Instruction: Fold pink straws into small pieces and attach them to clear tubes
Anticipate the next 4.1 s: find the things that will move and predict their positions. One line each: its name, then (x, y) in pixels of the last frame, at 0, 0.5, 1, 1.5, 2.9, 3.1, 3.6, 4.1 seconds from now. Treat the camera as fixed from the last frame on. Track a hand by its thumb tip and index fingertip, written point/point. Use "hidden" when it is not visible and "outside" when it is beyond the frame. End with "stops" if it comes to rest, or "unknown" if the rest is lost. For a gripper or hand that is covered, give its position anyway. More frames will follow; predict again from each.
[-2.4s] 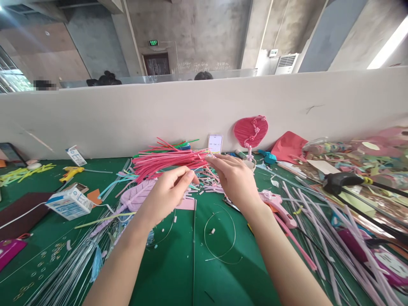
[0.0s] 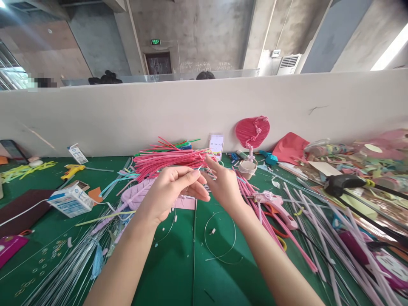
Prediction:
thin curved white wire: (199, 169) (202, 171) (206, 172) (211, 171) (198, 195) (206, 182) (219, 179) (236, 191)
left hand: (204, 170)/(206, 183) (209, 174)/(211, 185) (214, 177)/(220, 186) (215, 179)/(220, 192) (204, 182)/(197, 186) (209, 187)/(203, 192) (222, 195)/(216, 200) (237, 218)/(232, 226)
right hand: (202, 170)/(200, 158) (209, 176)/(194, 168) (213, 173)/(200, 167) (213, 171)/(202, 167) (205, 171)/(197, 172) (206, 168)/(202, 168) (214, 163)/(212, 163) (216, 162)/(215, 166)

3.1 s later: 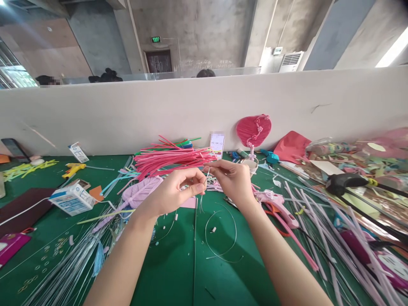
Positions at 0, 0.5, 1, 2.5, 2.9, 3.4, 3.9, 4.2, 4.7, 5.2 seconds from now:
thin curved white wire: (207, 180) (221, 177) (237, 189) hidden (147, 149) (206, 227) (213, 233) (213, 231) (206, 208) (200, 209)
thin curved white wire: hidden hidden hidden hidden hidden (209, 233) (218, 237) (219, 235) (218, 216) (203, 218)
left hand: (210, 185)/(204, 190) (224, 193)/(217, 198) (239, 217)/(233, 225) (216, 186)/(217, 192) (156, 157)/(148, 163) (195, 184)/(189, 193) (197, 171)/(193, 182) (197, 173)/(190, 182) (172, 171)/(171, 181) (206, 190)/(208, 198)
right hand: (207, 167)/(203, 167) (215, 161)/(213, 161) (217, 160)/(216, 165) unknown

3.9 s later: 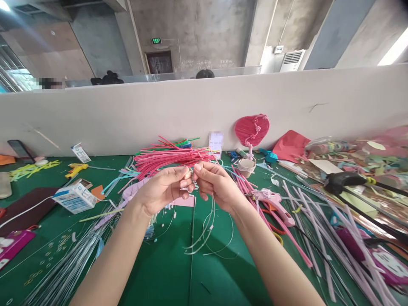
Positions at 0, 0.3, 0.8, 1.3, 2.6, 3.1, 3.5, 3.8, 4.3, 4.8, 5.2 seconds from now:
thin curved white wire: (205, 228) (206, 226) (200, 206) (195, 207) (181, 219) (177, 230) (172, 232) (174, 233) (182, 239) (179, 236) (176, 234)
thin curved white wire: (210, 231) (211, 230) (211, 212) (198, 215) hidden hidden hidden hidden hidden hidden hidden
thin white wire arc: (232, 235) (232, 235) (232, 235) (232, 235) (232, 235) (232, 235) (232, 235) (232, 235) (223, 246) (215, 230) (212, 229)
left hand: (191, 169)/(188, 180) (191, 172)/(185, 180) (168, 170)/(166, 180) (201, 188)/(203, 196) (179, 191)/(175, 196) (178, 205)/(175, 210) (174, 209)/(171, 215) (174, 210)/(168, 218) (189, 249)/(191, 206) (193, 280)/(195, 227) (189, 217)/(192, 193)
right hand: (194, 165)/(197, 179) (194, 165)/(197, 179) (215, 149)/(211, 162) (198, 165)/(191, 168) (206, 183)/(209, 186) (187, 200)/(190, 211) (193, 195)/(194, 209) (194, 195)/(191, 208) (202, 213)/(201, 221) (213, 198)/(212, 199) (211, 198)/(211, 201)

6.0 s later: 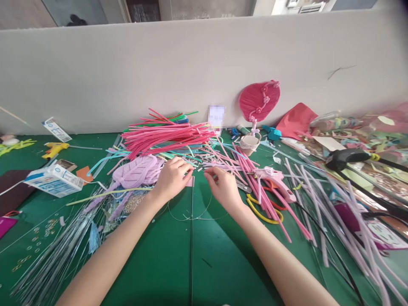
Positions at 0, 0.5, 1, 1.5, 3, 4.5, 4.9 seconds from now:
thin curved white wire: (171, 213) (173, 214) (172, 213) (182, 219) (171, 214) (182, 210) (181, 213)
thin curved white wire: (208, 207) (208, 221) (211, 212) (218, 196) (217, 219) (221, 214) (221, 210)
left hand: (193, 170)/(194, 172) (196, 172)/(199, 174) (197, 168)/(194, 172) (195, 198)/(203, 193) (181, 180)/(183, 177) (195, 165)/(197, 167) (195, 169)/(196, 171)
right hand: (206, 174)/(203, 173) (203, 176)/(198, 176) (205, 172)/(202, 172) (224, 157)/(221, 161) (203, 177)/(204, 180) (208, 164)/(199, 163) (206, 168)/(200, 165)

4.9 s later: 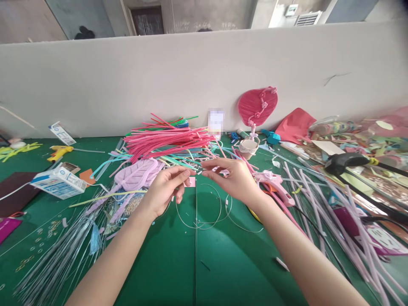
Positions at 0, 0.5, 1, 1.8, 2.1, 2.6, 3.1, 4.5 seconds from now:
thin curved white wire: (180, 215) (180, 212) (180, 197) (186, 202) (183, 208) (185, 210) (184, 210) (178, 211)
left hand: (194, 173)/(196, 174) (189, 170)/(191, 171) (164, 163)/(169, 159) (184, 177)/(184, 174) (176, 169)/(178, 170) (177, 169)/(179, 168) (178, 170)/(180, 169) (179, 175)/(185, 169)
right hand: (204, 171)/(199, 168) (209, 176)/(206, 168) (204, 199)/(200, 194) (207, 198)/(201, 193) (198, 208)/(196, 197) (197, 214)/(193, 205) (196, 213)/(193, 202) (198, 213)/(197, 194)

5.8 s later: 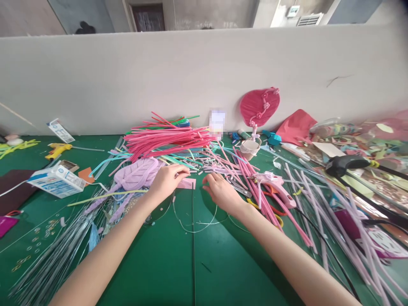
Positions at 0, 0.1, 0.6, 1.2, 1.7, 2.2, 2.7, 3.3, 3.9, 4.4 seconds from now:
thin curved white wire: (177, 218) (184, 211) (184, 211) (183, 211) (174, 206) (226, 207) (204, 222) (193, 209) (216, 222) (204, 226)
thin curved white wire: (214, 217) (213, 218) (206, 217) (186, 213) (178, 207) (200, 214) (206, 228) (194, 213) (206, 230) (203, 231)
left hand: (188, 173)/(190, 176) (188, 170)/(189, 173) (180, 143)/(178, 142) (209, 147)/(204, 143) (213, 151)/(206, 151) (212, 153)/(208, 154) (211, 157)/(208, 156) (209, 160)/(208, 163) (211, 152)/(209, 153) (205, 150)/(205, 158)
right hand: (209, 186)/(204, 184) (207, 188)/(204, 187) (213, 171)/(209, 175) (208, 145)/(206, 147) (205, 147)/(205, 148) (207, 145)/(209, 144) (207, 147)/(207, 148) (205, 150)/(202, 150) (213, 145)/(214, 147) (212, 145)/(213, 147)

